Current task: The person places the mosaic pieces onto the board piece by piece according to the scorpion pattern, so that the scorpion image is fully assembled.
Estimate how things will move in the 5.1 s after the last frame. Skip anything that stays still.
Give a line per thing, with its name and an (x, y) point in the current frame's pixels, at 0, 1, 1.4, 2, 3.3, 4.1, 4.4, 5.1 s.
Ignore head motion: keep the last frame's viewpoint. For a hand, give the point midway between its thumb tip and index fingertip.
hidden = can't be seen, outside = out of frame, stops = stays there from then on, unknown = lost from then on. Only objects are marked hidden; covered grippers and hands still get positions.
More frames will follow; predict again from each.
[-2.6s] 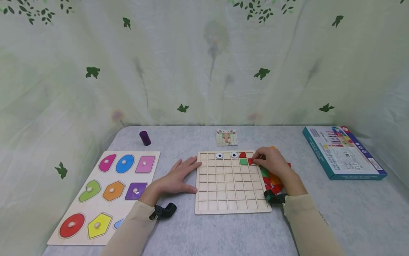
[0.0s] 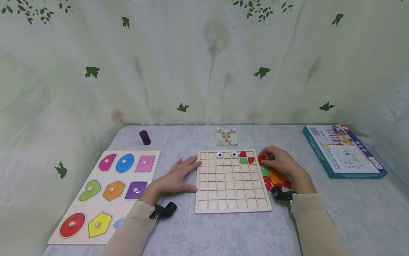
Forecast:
red quarter-circle tile: (261, 159) (255, 157) (252, 153) (242, 155) (235, 161) stops
right hand: (254, 159) (249, 154) (244, 151) (235, 154) (227, 159) (227, 161) (228, 160) (234, 155)

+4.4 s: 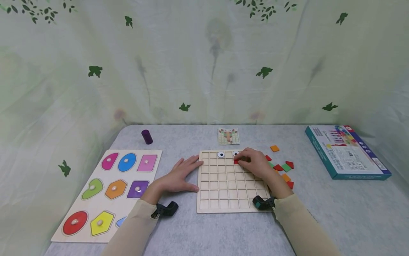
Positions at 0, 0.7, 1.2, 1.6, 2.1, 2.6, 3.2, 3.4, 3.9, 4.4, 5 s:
orange square tile: (275, 149) (275, 149) (275, 149) (275, 149) (274, 149) (273, 151) (273, 150) (271, 149) (262, 144) (248, 149) (238, 155)
right hand: (230, 160) (236, 155) (255, 144) (267, 143) (270, 148) (266, 150) (265, 149) (263, 147) (254, 143) (240, 149) (231, 156)

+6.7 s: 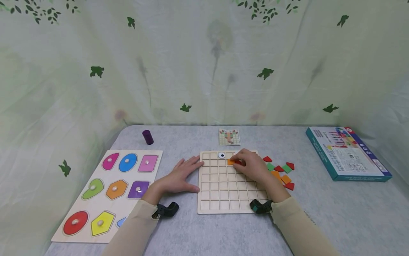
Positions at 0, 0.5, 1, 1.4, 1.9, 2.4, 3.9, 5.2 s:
right hand: (225, 163) (225, 165) (229, 161) (241, 155) (250, 155) (259, 155) (264, 166) (259, 164)

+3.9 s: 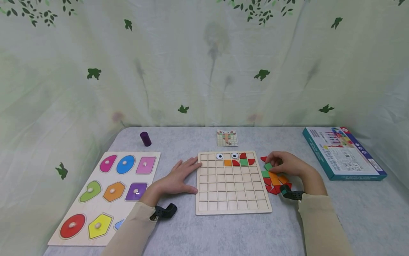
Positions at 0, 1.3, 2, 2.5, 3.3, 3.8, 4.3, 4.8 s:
green square tile: (268, 166) (265, 164) (252, 158) (234, 158) (213, 163) stops
right hand: (261, 167) (257, 165) (245, 158) (227, 159) (207, 164) stops

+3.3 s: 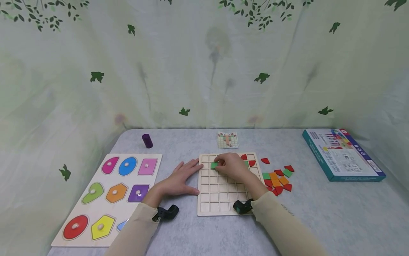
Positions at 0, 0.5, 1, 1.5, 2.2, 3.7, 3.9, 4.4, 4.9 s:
right hand: (208, 165) (207, 165) (207, 165) (210, 165) (236, 155) (258, 159) (259, 159) (260, 159) (258, 154)

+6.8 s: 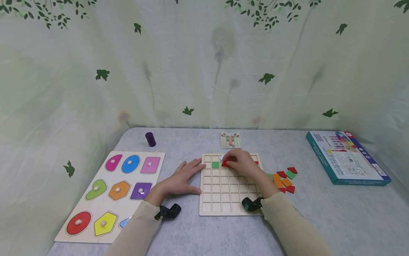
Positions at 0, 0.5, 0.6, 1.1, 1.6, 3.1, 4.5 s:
right hand: (218, 162) (217, 163) (216, 163) (217, 164) (217, 166) (254, 159) (271, 170)

